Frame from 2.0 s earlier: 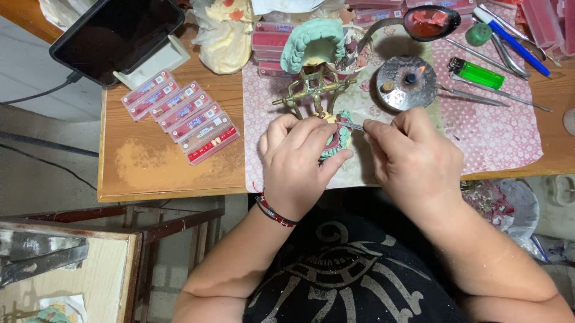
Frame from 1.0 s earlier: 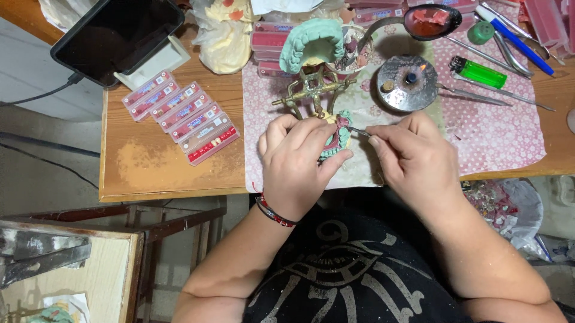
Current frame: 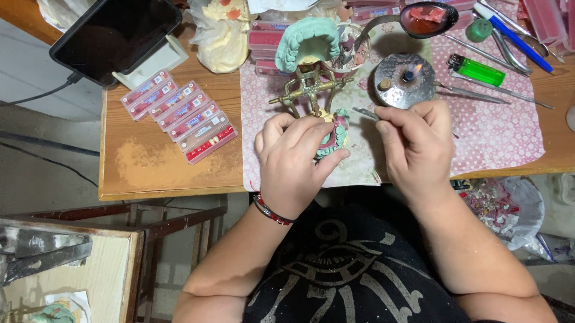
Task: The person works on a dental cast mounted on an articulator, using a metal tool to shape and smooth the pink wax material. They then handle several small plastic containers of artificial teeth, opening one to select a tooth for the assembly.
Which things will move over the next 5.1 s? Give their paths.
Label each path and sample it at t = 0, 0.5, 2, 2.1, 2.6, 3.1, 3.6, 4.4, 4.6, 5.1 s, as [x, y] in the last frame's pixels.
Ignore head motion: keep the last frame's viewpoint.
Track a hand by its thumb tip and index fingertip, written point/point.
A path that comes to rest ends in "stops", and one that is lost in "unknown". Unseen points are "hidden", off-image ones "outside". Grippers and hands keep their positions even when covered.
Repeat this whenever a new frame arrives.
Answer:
metal scalpel: [373, 115] [355, 129] [446, 137] stops
brass articulator with green dental casts: [312, 91] [312, 90] [307, 86] [308, 85] [307, 85] [309, 87] [308, 86] [307, 80] [308, 82] [304, 87]
left hand: [349, 153]/[332, 128] [347, 154]/[329, 130] [330, 145]/[321, 123] [330, 144]/[321, 123] [330, 146]/[323, 126] [333, 148]/[326, 127] [335, 147]/[323, 124] [343, 167]/[316, 99] [344, 168]/[318, 100] [337, 172]/[312, 105]
right hand: [382, 119]/[382, 108] [363, 129]/[376, 130] [351, 172]/[353, 148] [349, 184]/[354, 156] [408, 200]/[414, 193] [561, 211]/outside [379, 202]/[395, 179] [448, 209]/[447, 209] [549, 223]/outside [360, 150]/[374, 145]

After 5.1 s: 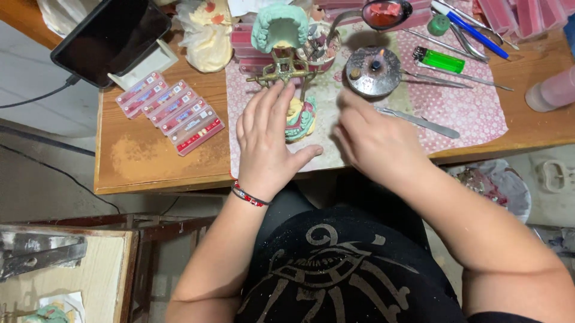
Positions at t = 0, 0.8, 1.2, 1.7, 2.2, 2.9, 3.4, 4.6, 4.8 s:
clear tooth case with red tray: [196, 132] [196, 132] [196, 132] [196, 132] [196, 132] [196, 132] [190, 136] [181, 141] [181, 141]
left hand: [320, 153]/[291, 87] [289, 146]/[289, 85] [283, 150]/[287, 91] [310, 138]/[270, 84] [288, 141]/[260, 81] [168, 171]/[169, 194] [198, 175]/[177, 153] [130, 124]/[139, 108] [141, 133]/[147, 110]
right hand: [338, 128]/[350, 122] [323, 166]/[326, 153] [434, 175]/[421, 171] [527, 190]/[520, 190] [455, 170]/[465, 183] [259, 175]/[255, 169] [205, 191]/[224, 161] [208, 191]/[225, 168] [207, 193]/[224, 168]

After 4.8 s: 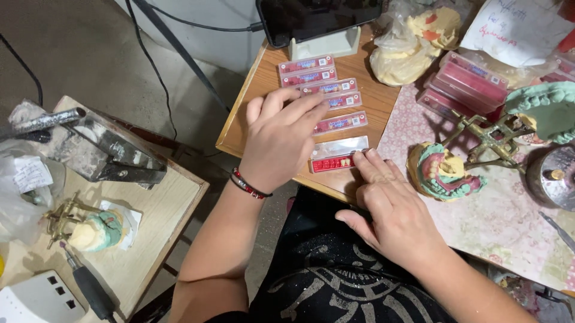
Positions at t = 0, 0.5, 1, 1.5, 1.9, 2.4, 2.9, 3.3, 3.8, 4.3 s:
clear pink tooth case with blue label: [338, 101] [326, 105] [315, 111] [309, 113] [307, 114] [306, 113] [301, 147] [324, 167] [329, 166] [333, 167]
left hand: [304, 124]/[326, 106] [292, 136]/[307, 104] [303, 132]/[298, 119] [294, 128]/[286, 111] [290, 128]/[280, 111] [290, 126]/[282, 114] [291, 157]/[274, 143] [317, 177]/[317, 157] [319, 180]/[319, 152] [325, 185]/[330, 162]
right hand: [338, 218]/[368, 203] [338, 217]/[367, 202] [339, 219]/[365, 204] [337, 226]/[359, 208] [334, 230]/[358, 212] [332, 232]/[352, 213] [317, 212]/[327, 180] [342, 176]/[343, 156] [346, 160]/[343, 152] [355, 164]/[353, 164]

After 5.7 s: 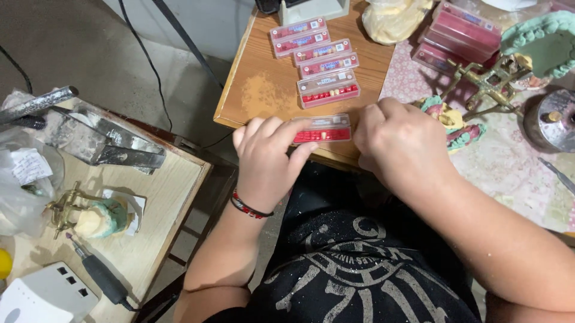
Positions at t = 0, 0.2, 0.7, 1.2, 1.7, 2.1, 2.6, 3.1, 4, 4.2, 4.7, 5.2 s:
clear pink tooth case with blue label: [322, 131] [311, 127] [312, 123] [313, 125] [315, 127] [352, 170] [423, 208] [520, 233] hidden hidden hidden hidden
clear pink tooth case with blue label: [329, 66] [329, 66] [329, 66] [329, 66] [329, 66] [329, 66] [329, 66] [329, 66] [329, 66] [329, 66] [318, 61] [306, 67]
left hand: [314, 147]/[309, 128] [303, 144]/[299, 121] [302, 140]/[298, 134] [302, 145]/[304, 144] [306, 141]/[276, 98] [344, 175]/[338, 165] [417, 222]/[400, 220] [447, 230]/[426, 207] [325, 90]/[323, 69] [338, 103]/[318, 71] [317, 108]/[301, 72] [313, 109]/[301, 74]
right hand: [362, 129]/[369, 126] [365, 126]/[370, 123] [344, 131]/[343, 130] [333, 127]/[332, 120] [334, 130]/[333, 107] [373, 183]/[368, 159] [444, 214]/[444, 214] [541, 254]/[554, 249] [494, 242]/[492, 219] [391, 192]/[389, 177] [308, 146]/[323, 90] [311, 141]/[323, 94]

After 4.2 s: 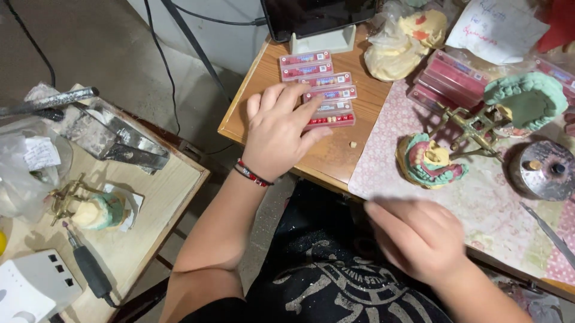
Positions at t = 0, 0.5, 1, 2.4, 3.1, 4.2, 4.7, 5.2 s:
clear pink tooth case with blue label: [307, 71] [307, 71] [307, 71] [307, 71] [300, 76] [308, 152] [310, 155] [319, 159]
clear pink tooth case with blue label: [332, 94] [322, 94] [311, 100] [308, 95] [307, 101] stops
clear tooth case with red tray: [331, 114] [318, 117] stops
left hand: [334, 131]/[319, 100] [314, 133]/[303, 99] [311, 134]/[304, 101] [307, 132]/[304, 109] [286, 91]/[278, 80] [294, 154]/[294, 146] [313, 161]/[310, 145] [316, 170]/[313, 144]
right hand: [374, 220]/[373, 206] [302, 168]/[321, 118] [305, 163]/[322, 121] [359, 145]/[361, 104] [354, 144]/[357, 109] [323, 154]/[322, 142] [322, 153]/[317, 149] [330, 143]/[328, 142]

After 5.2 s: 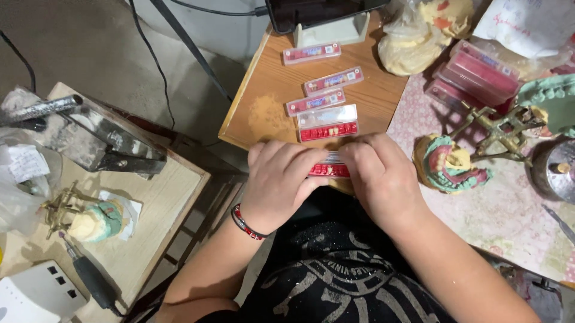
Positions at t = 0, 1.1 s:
right hand: [345, 153]/[342, 152] [366, 175]/[367, 171]

